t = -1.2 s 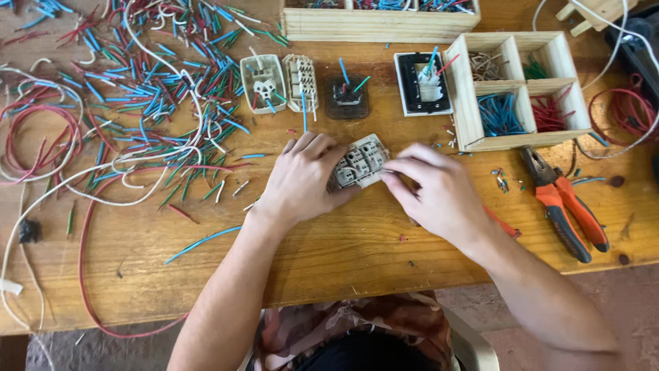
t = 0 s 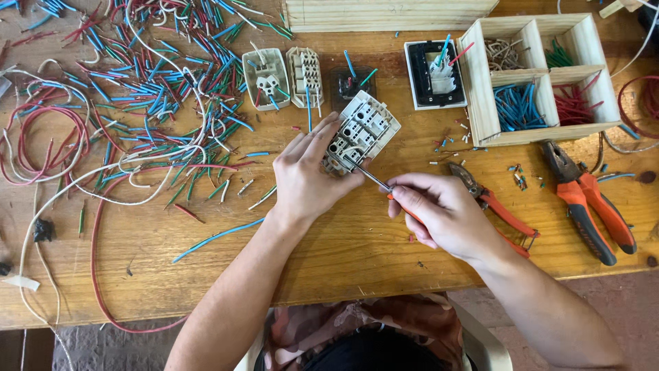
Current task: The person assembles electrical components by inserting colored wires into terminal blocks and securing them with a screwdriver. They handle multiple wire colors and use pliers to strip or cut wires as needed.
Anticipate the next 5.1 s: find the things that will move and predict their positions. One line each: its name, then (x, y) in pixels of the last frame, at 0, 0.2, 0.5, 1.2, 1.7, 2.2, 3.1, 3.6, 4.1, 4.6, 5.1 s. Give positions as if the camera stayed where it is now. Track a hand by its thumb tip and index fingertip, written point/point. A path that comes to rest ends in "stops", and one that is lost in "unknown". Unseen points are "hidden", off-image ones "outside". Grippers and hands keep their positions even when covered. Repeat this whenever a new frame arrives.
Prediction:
white multi-switch terminal block: (359, 134) (358, 135) (356, 134) (344, 128) (368, 152) (363, 151) (358, 147) (358, 147) (358, 147) (358, 147) (352, 158)
orange-handled screwdriver: (397, 198) (399, 193) (395, 184) (409, 192) (420, 209) stops
short white wire piece: (350, 153) (350, 153) (350, 153) (350, 153) hidden hidden (537, 144) (635, 82) (553, 31) hidden hidden
left hand: (361, 164)/(341, 122) (363, 161)/(339, 123) (361, 162)/(336, 121) (350, 151)/(323, 118) (375, 181)/(360, 140) (372, 177)/(356, 140) (467, 143)/(469, 145) (538, 93)/(536, 98) (519, 96)/(513, 82) (476, 137)/(476, 129) (341, 182)/(346, 176)
right hand: (398, 194)/(381, 194) (392, 190)/(381, 182) (393, 187)/(381, 177) (397, 194)/(398, 179) (393, 166)/(388, 156) (392, 160)/(383, 156) (492, 147)/(489, 144) (559, 96)/(555, 94) (516, 48)/(507, 45) (500, 103)/(493, 94) (388, 176)/(378, 162)

